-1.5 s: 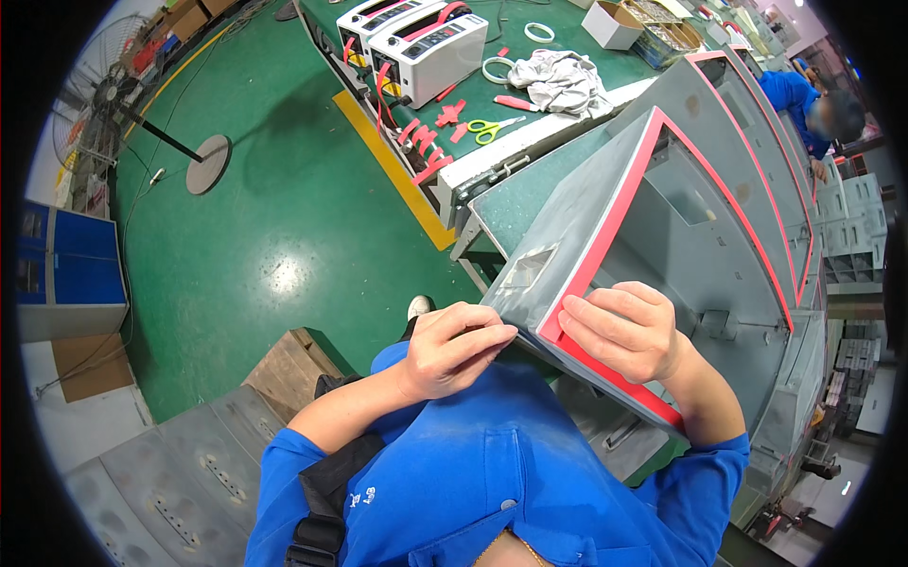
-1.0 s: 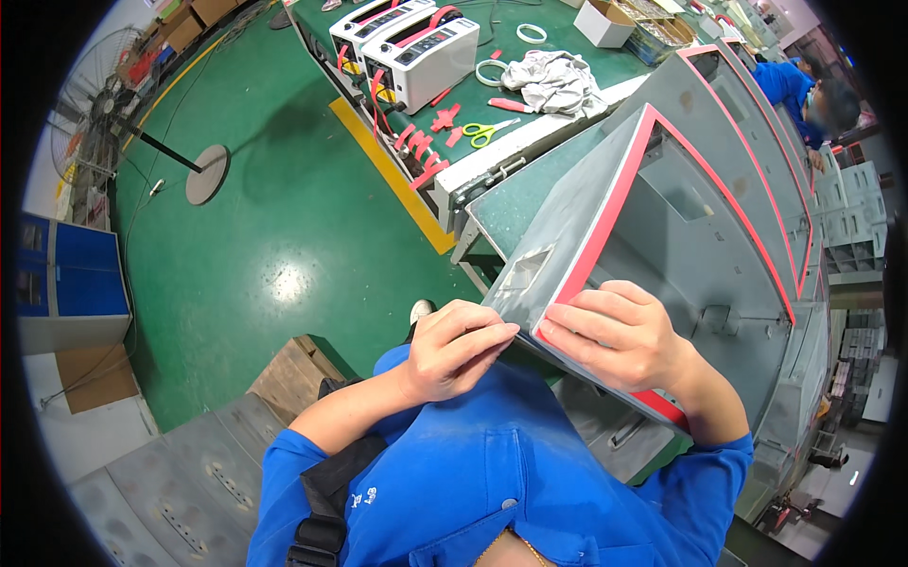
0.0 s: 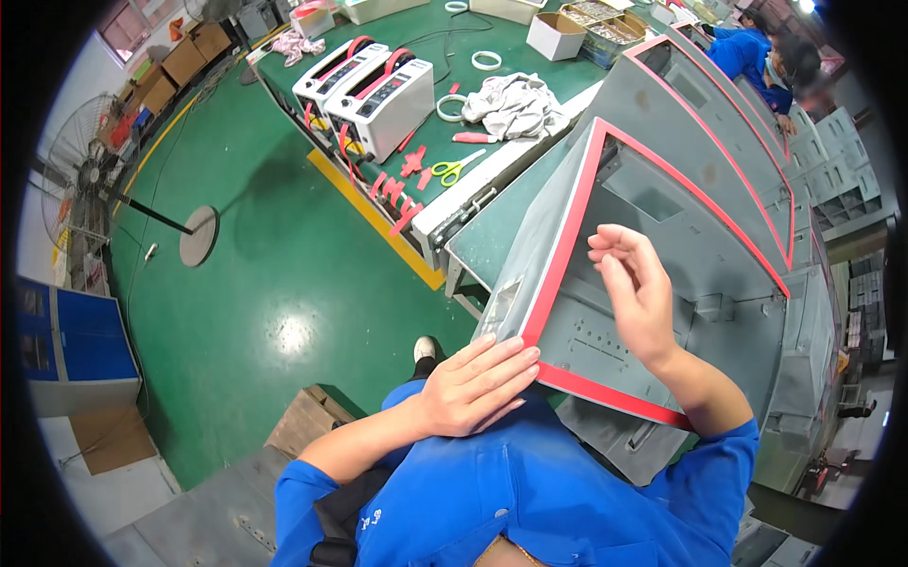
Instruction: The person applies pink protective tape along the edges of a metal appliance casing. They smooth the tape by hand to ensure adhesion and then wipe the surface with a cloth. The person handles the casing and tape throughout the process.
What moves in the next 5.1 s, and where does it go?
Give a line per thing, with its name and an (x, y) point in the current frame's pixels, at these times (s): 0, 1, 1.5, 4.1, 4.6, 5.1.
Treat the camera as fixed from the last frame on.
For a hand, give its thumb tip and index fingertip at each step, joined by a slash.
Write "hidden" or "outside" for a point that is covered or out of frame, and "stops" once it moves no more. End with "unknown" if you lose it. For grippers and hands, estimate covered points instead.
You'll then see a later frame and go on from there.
grey metal casing with pink-taped rim: (645, 283) (655, 289) (658, 296) (620, 235) (642, 255) (642, 255)
strip of pink tape: hidden hidden hidden hidden (349, 153) (346, 221)
left hand: (516, 397)/(531, 367) (521, 256)/(559, 233) (556, 217)/(588, 192) (450, 165)/(454, 134) (354, 149)/(345, 149) (339, 182)/(335, 184)
right hand: (609, 259)/(600, 237) (606, 174)/(568, 168) (640, 196)/(600, 197) (605, 102)/(622, 78) (535, 215)/(583, 169) (565, 247)/(629, 202)

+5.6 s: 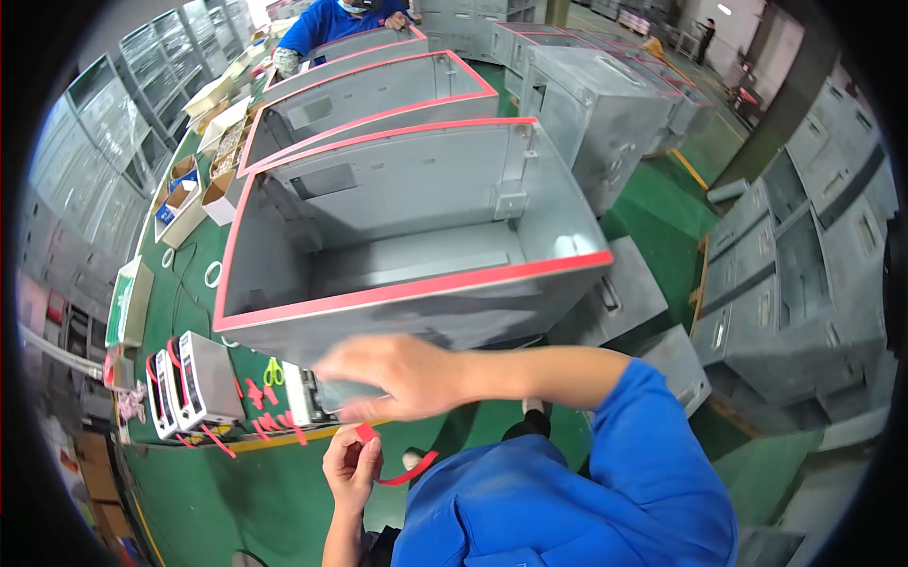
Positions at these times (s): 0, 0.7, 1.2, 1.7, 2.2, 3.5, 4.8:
strip of pink tape: (397, 478) (587, 262) (558, 205) (548, 173) (547, 180) (551, 186) (552, 186)
left hand: (372, 443)/(367, 435) (532, 390)/(531, 379) (526, 342)/(523, 338) (559, 296)/(548, 295) (576, 292)/(572, 299) (590, 293)/(590, 299) (591, 294)/(590, 301)
right hand: (352, 414)/(328, 364) (629, 179)/(624, 170) (580, 118)/(579, 118) (534, 93)/(529, 92) (523, 114)/(524, 113) (522, 128)/(519, 130) (523, 128)/(520, 128)

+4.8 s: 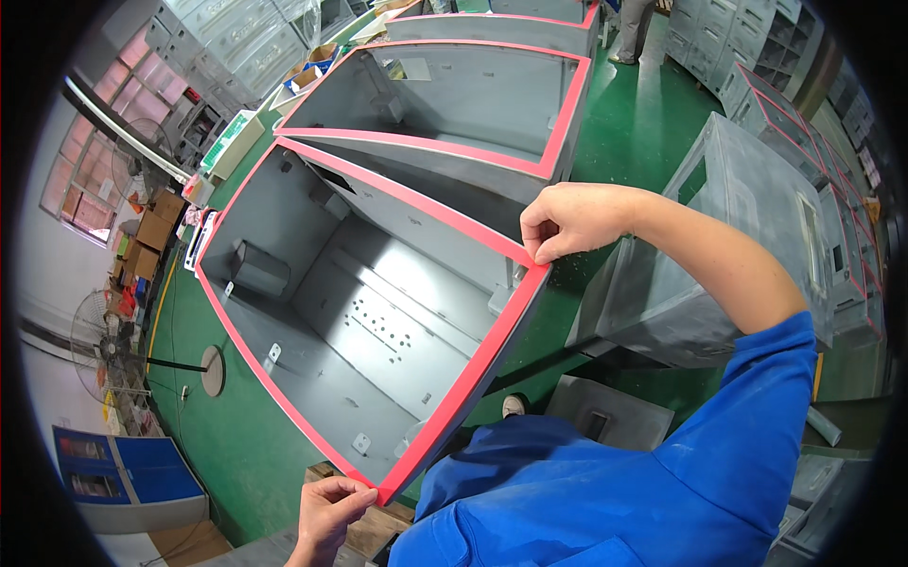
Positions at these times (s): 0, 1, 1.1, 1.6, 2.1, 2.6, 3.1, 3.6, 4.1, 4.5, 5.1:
strip of pink tape: (468, 380) (467, 382) (465, 383) (459, 403) (464, 395) (469, 394) (469, 396) (469, 395) (515, 369) (472, 393) (472, 393)
left hand: (372, 493)/(367, 494) (377, 492)/(374, 494) (376, 491)/(372, 494) (383, 487)/(386, 492) (382, 483)/(386, 486) (388, 481)/(389, 486) (388, 483)/(388, 487) (391, 485)/(384, 488) (370, 495)/(356, 479) (404, 501)/(408, 487) (397, 497)/(407, 492)
right hand: (545, 259)/(544, 255) (548, 254)/(551, 249) (546, 253)/(550, 249) (558, 240)/(560, 239) (562, 231)/(562, 227) (563, 229)/(563, 226) (562, 229)/(563, 227) (563, 228)/(564, 226) (568, 231)/(559, 234) (560, 237)/(561, 239) (556, 232)/(557, 244)

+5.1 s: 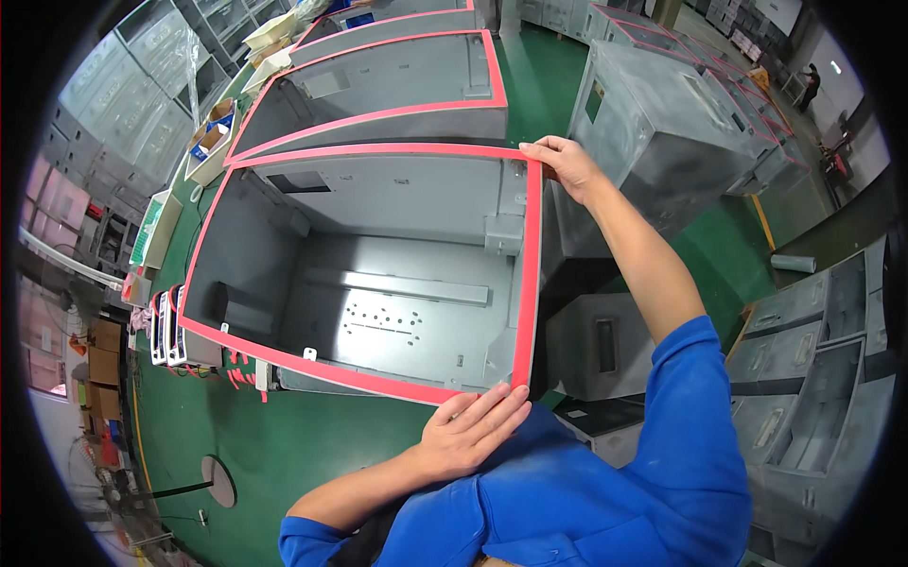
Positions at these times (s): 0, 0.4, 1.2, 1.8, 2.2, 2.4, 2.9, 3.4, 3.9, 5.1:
grey metal casing with pink-taped rim: (376, 276) (371, 276) (371, 279) (377, 288) (377, 272) (372, 276) (356, 289) (332, 280) (371, 264) (287, 276)
strip of pink tape: (531, 272) (522, 273) (525, 277) (527, 283) (535, 264) (531, 262) (532, 282) (536, 250) stops
left hand: (509, 429)/(523, 404) (487, 343)/(491, 302) (527, 259)/(525, 243) (510, 261)/(499, 243) (520, 397)/(512, 340) (531, 424)/(534, 379) (478, 458)/(495, 428) (239, 392)/(217, 361) (176, 318)/(160, 299) (196, 289)/(208, 257)
right hand: (526, 140)/(527, 152) (537, 143)/(532, 155) (571, 227)/(558, 206) (550, 264)/(525, 240) (535, 348)/(515, 329) (551, 214)/(525, 184) (558, 326)/(521, 287) (486, 420)/(527, 354) (511, 161)/(551, 134) (610, 350)/(622, 324)

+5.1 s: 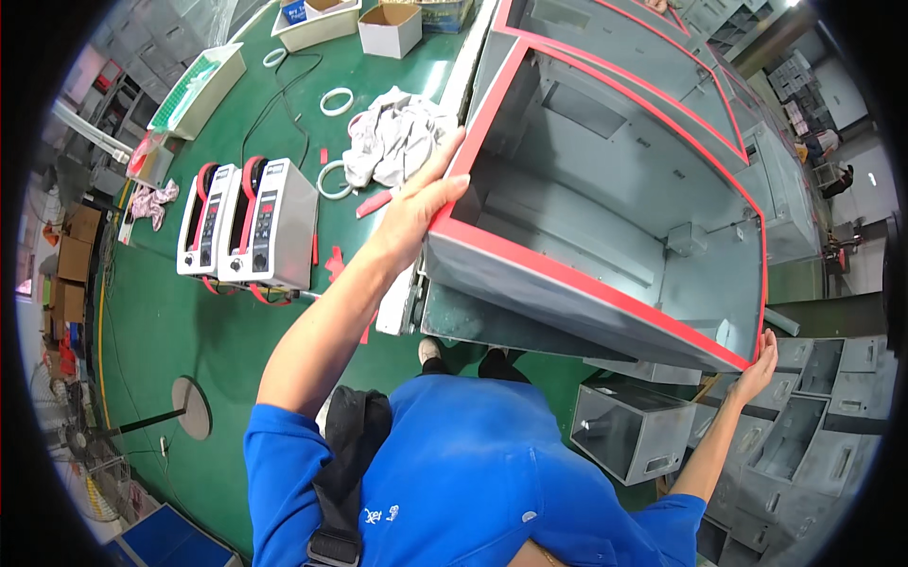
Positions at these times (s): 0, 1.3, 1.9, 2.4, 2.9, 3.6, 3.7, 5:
grey metal casing with pink-taped rim: (596, 220) (592, 229) (608, 223) (625, 209) (605, 192) (624, 144) (624, 144) (640, 213)
left hand: (462, 182)/(462, 138) (426, 262)/(420, 196) (386, 238)/(381, 198) (361, 241)/(375, 202) (333, 232)/(344, 199) (384, 116)/(405, 110) (380, 114)/(400, 108) (385, 90)/(364, 88)
right hand: (772, 348)/(771, 335) (772, 332)/(758, 323) (752, 353)/(740, 324) (752, 333)/(739, 304) (754, 317)/(741, 288) (758, 248)/(740, 224) (759, 246)/(740, 223) (577, 488)/(572, 488)

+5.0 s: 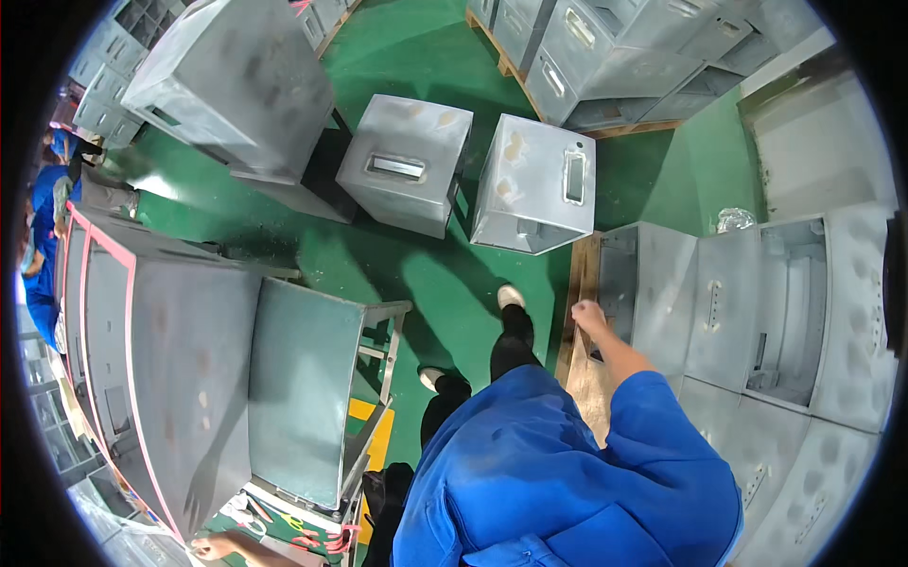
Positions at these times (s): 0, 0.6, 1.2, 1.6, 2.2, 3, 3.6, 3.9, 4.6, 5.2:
bare grey metal casing: (536, 187) (535, 200) (539, 193) (534, 183) (546, 170) (534, 216) (515, 309) (431, 346) (306, 350) (308, 366)
left hand: (189, 539)/(191, 540) (524, 354)/(505, 345) (548, 365)/(532, 361) (558, 355)/(543, 352) (594, 267)/(563, 250) (625, 339)/(586, 364) (689, 502)/(653, 530) (691, 510)/(661, 539) (449, 502)/(427, 521) (342, 490)/(324, 499)
right hand: (573, 306)/(574, 308) (584, 203)/(579, 200) (588, 195)/(578, 196) (593, 170)/(576, 167) (631, 155)/(609, 146) (724, 162)/(679, 113) (773, 252)/(741, 189) (714, 262)/(674, 215) (397, 242)/(389, 232) (371, 232)/(373, 226)

